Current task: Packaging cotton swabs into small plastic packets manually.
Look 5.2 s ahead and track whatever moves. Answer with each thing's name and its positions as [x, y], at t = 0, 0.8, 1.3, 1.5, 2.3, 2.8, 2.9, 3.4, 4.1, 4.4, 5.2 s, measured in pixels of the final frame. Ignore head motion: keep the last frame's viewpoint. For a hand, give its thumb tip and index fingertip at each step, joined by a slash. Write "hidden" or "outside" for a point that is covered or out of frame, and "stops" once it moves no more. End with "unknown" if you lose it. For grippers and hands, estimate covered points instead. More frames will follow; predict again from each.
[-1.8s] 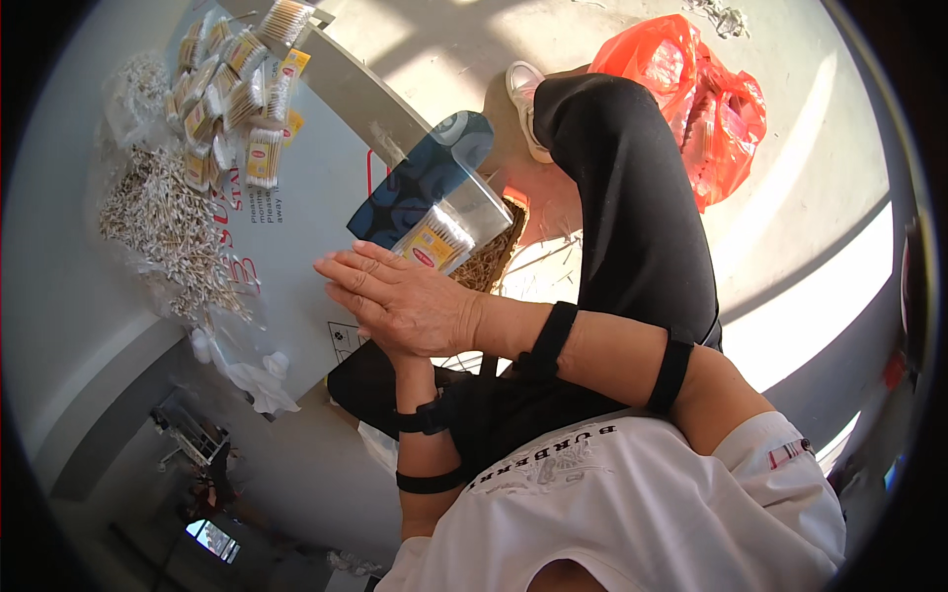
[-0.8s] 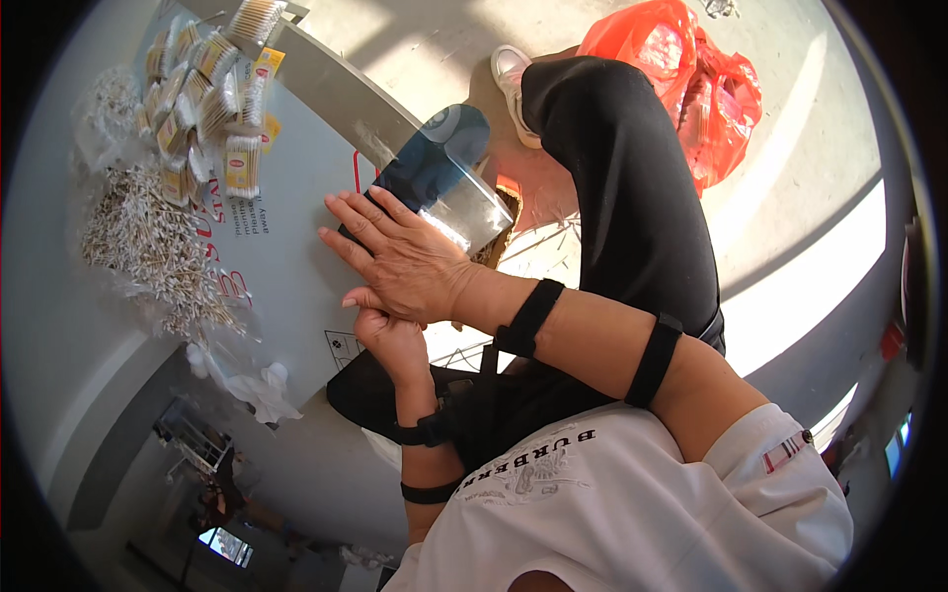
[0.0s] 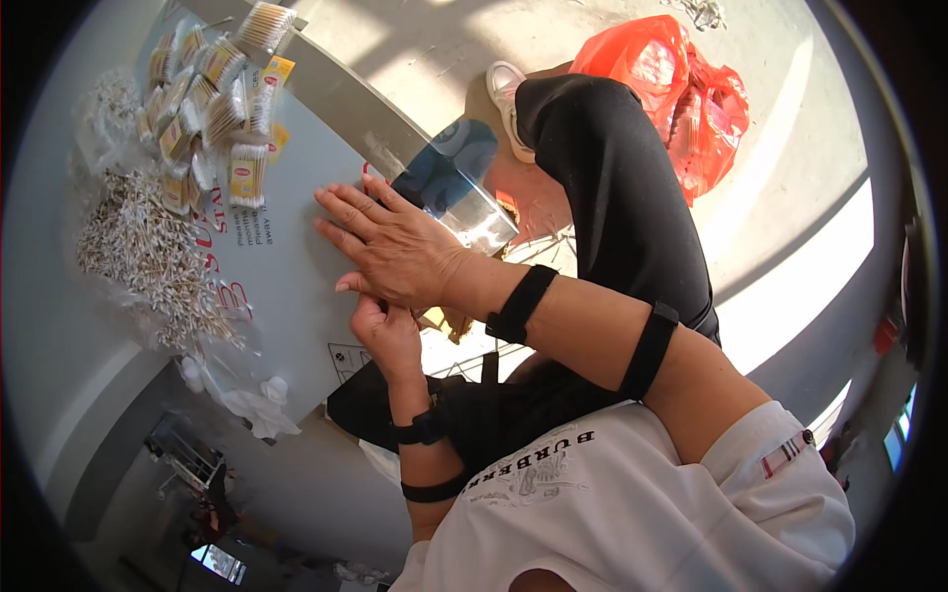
cotton swab packet with yellow label: [430, 252] [418, 254] [400, 259] [411, 274] [420, 291] [415, 277] [416, 269] [422, 247] [398, 262] stops
left hand: [395, 281]/[397, 283] [390, 278]/[388, 283] [371, 292]/[372, 297] [380, 292]/[375, 294] [390, 287]/[385, 290] [376, 296]/[377, 298] [371, 301]/[372, 305] [404, 257]/[400, 254] [390, 260]/[383, 267] [392, 261]/[385, 273] [345, 272]/[360, 280]
right hand: [340, 295]/[328, 228] [483, 188]/[478, 204] [437, 261]/[436, 222] [424, 311]/[403, 264] [445, 336]/[437, 291] [452, 303]/[441, 274] [462, 250]/[441, 252] [431, 248]/[411, 221] [418, 249]/[413, 245] [419, 249]/[420, 244] [431, 158]/[425, 187]

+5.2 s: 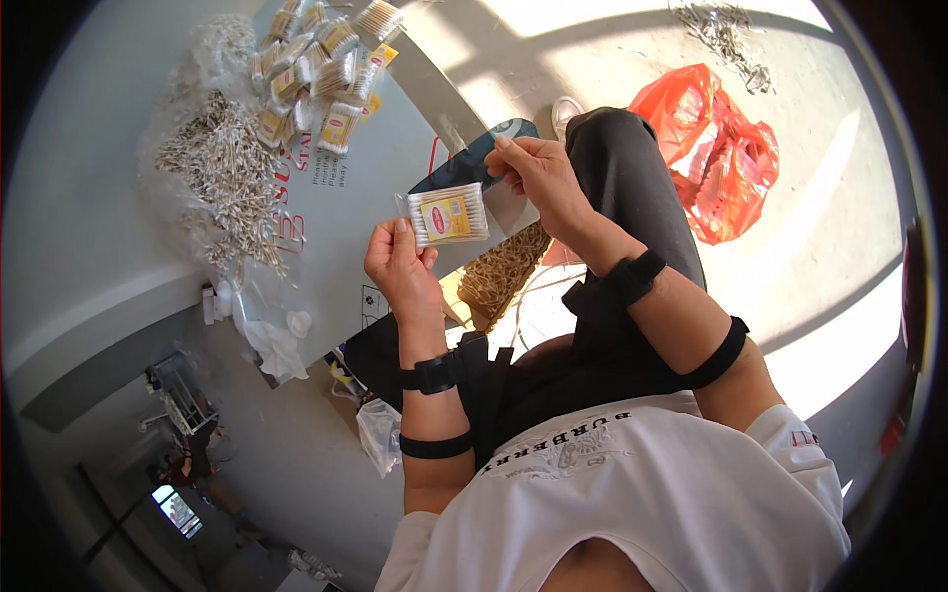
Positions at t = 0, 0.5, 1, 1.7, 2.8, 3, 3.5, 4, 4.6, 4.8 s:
cotton swab packet with yellow label: [446, 215] [396, 239] [393, 246] [425, 222] [447, 206] [456, 207] [456, 216] [448, 214] [471, 219] [464, 215]
left hand: [400, 216]/[410, 226] [423, 225]/[436, 230] [411, 221]/[431, 223] [413, 212]/[430, 224] [421, 207]/[418, 215] [439, 209]/[433, 217] [444, 217]/[436, 215] [452, 214]/[440, 218] [447, 213]/[442, 213] [418, 236]/[414, 230]
right hand: [488, 139]/[480, 164] [438, 307]/[397, 248] [440, 322]/[392, 267] [446, 282]/[433, 210] [501, 190]/[495, 192] [485, 192]/[478, 178] [450, 213]/[441, 205] [454, 207]/[458, 203] [460, 201]/[465, 197] [463, 191]/[471, 186]

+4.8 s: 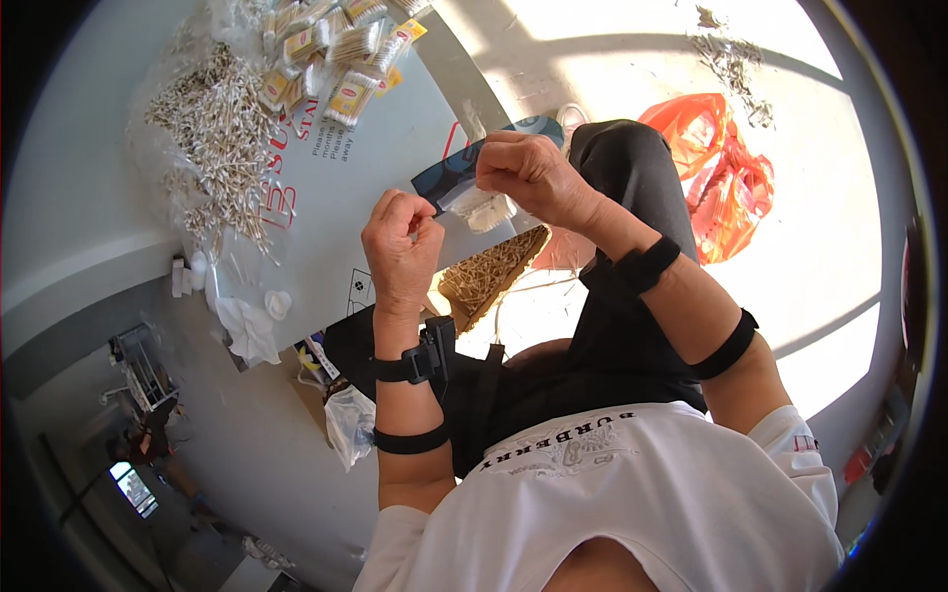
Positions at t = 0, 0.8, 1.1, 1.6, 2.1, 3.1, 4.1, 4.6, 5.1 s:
cotton swab packet with yellow label: [480, 206] [474, 210] [439, 195] [449, 194] [455, 193] [454, 198] [446, 216] [451, 217] [454, 216]
left hand: [427, 221]/[425, 214] [442, 201]/[434, 206] [401, 208]/[407, 216] [463, 234]/[418, 184] [479, 225]/[427, 172] [455, 170]/[425, 126] [448, 234]/[442, 198] [461, 228]/[453, 199] [456, 225]/[456, 195]
right hand: [483, 180]/[492, 176] [480, 184]/[482, 179] [512, 127]/[515, 132] [517, 182]/[515, 187] [508, 196]/[508, 206] [506, 197]/[504, 208] [462, 229]/[452, 202] [465, 226]/[462, 201] [477, 217]/[460, 205]

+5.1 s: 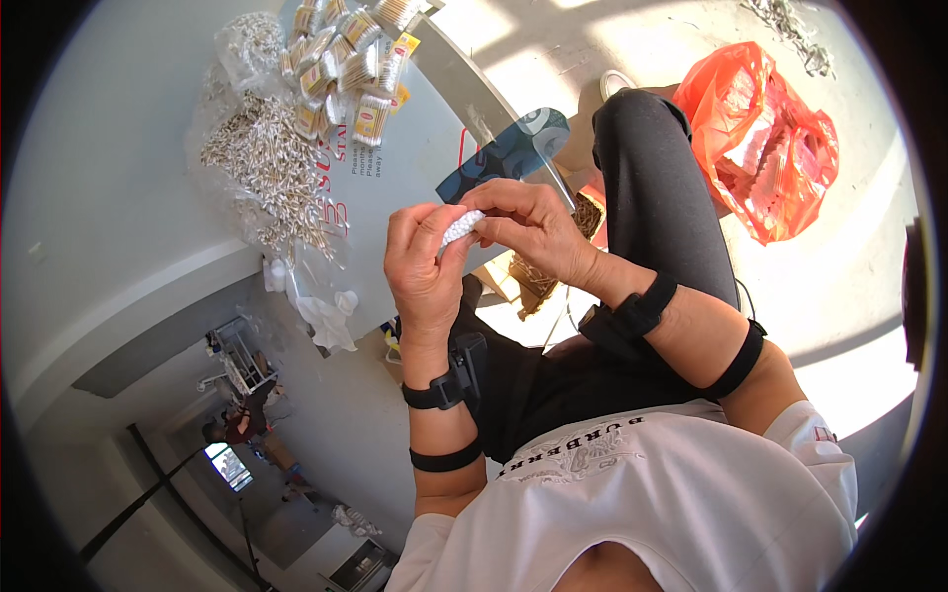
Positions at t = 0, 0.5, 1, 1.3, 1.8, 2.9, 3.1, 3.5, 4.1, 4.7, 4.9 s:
cotton swab packet with yellow label: [461, 228] [464, 224] [465, 226] [466, 224] [461, 226] [458, 231] [458, 231] [460, 230] [460, 229] [494, 180] [497, 175]
left hand: [467, 233]/[458, 209] [471, 226]/[463, 206] [479, 227]/[466, 208] [476, 233]/[463, 211] [472, 233]/[459, 214] [471, 237]/[450, 217] [471, 238]/[452, 219] [475, 235]/[459, 214] [467, 240]/[448, 220] [507, 201]/[467, 170] [527, 200]/[470, 168]
right hand: [480, 227]/[466, 216] [481, 215]/[469, 214] [482, 214]/[473, 216] [484, 214]/[473, 213] [482, 219]/[469, 215] [481, 235]/[466, 219] [481, 234]/[466, 219] [480, 234]/[463, 218] [471, 239]/[463, 225] [514, 208]/[507, 216] [533, 197]/[532, 199]

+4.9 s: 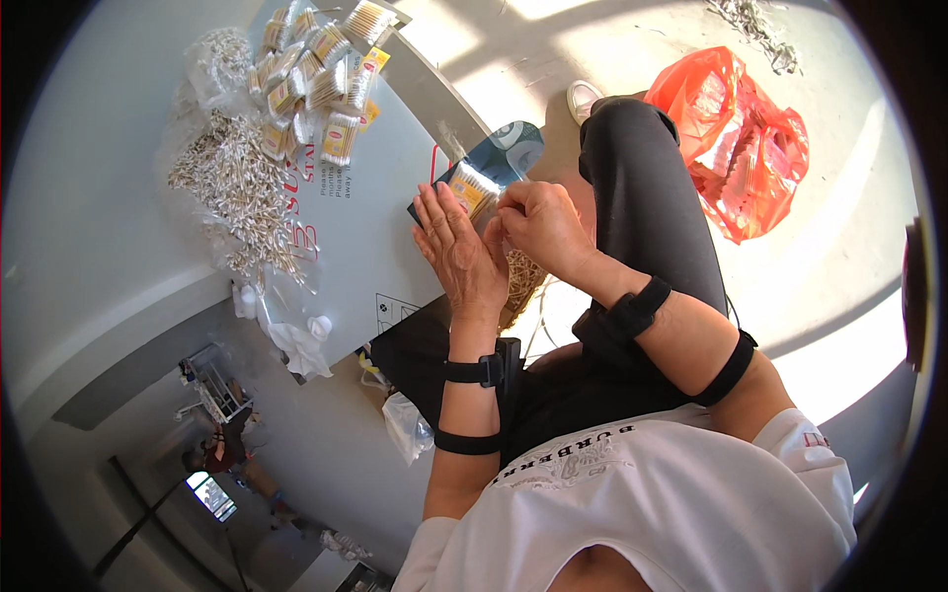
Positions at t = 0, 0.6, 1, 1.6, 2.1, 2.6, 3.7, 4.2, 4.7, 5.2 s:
cotton swab packet with yellow label: [468, 192] [478, 196] [477, 192] [476, 187] [475, 182] [467, 196] [471, 194] [474, 187] [485, 192] [495, 197]
right hand: [506, 213]/[504, 215] [508, 211]/[475, 173] [495, 216]/[468, 174] [500, 211]/[469, 166] [526, 218]/[491, 174] [512, 171]/[498, 127] [478, 175]/[467, 164] [491, 158]/[470, 143] [502, 150]/[484, 131] [538, 146]/[534, 140]

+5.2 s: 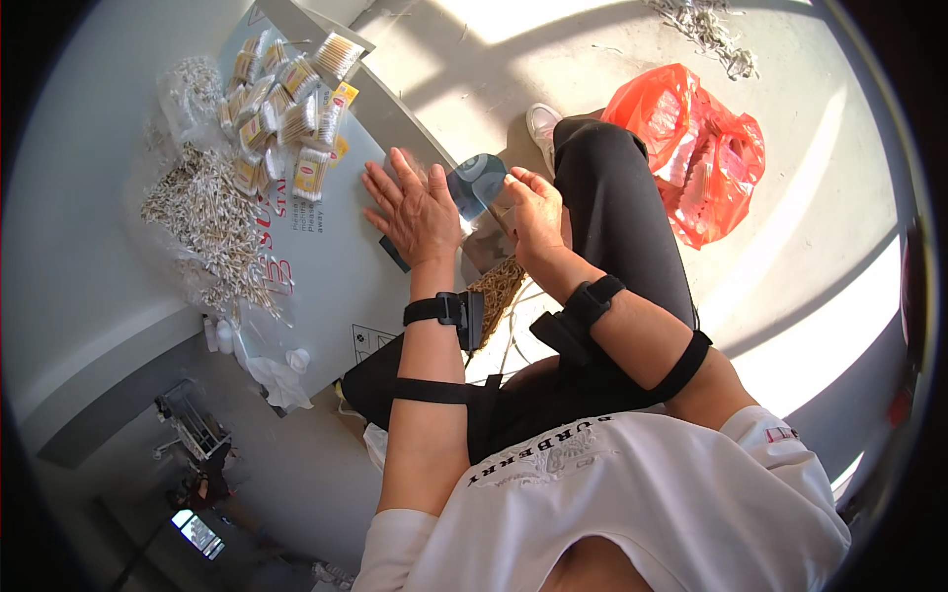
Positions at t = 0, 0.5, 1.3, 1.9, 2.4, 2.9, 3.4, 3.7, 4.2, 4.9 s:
cotton swab packet with yellow label: [465, 225] [442, 230] [450, 235] [420, 243] [427, 240] [415, 247] [401, 285] [402, 287] [421, 278] [418, 263]
left hand: [437, 167]/[389, 153] [409, 172]/[366, 161] [422, 185]/[381, 167] [377, 244]/[364, 240] [393, 241]/[396, 244] [371, 261]/[383, 236] [360, 270]/[384, 267] [389, 267]/[403, 274] [379, 265]/[393, 263] [358, 265]/[373, 270]
right hand: [504, 174]/[500, 168] [496, 182]/[488, 201] [487, 188]/[481, 212] [505, 180]/[512, 173] [461, 230]/[460, 212] [430, 265]/[437, 234] [416, 315]/[421, 276] [426, 318]/[424, 285] [417, 324]/[428, 261] [432, 231]/[436, 220]

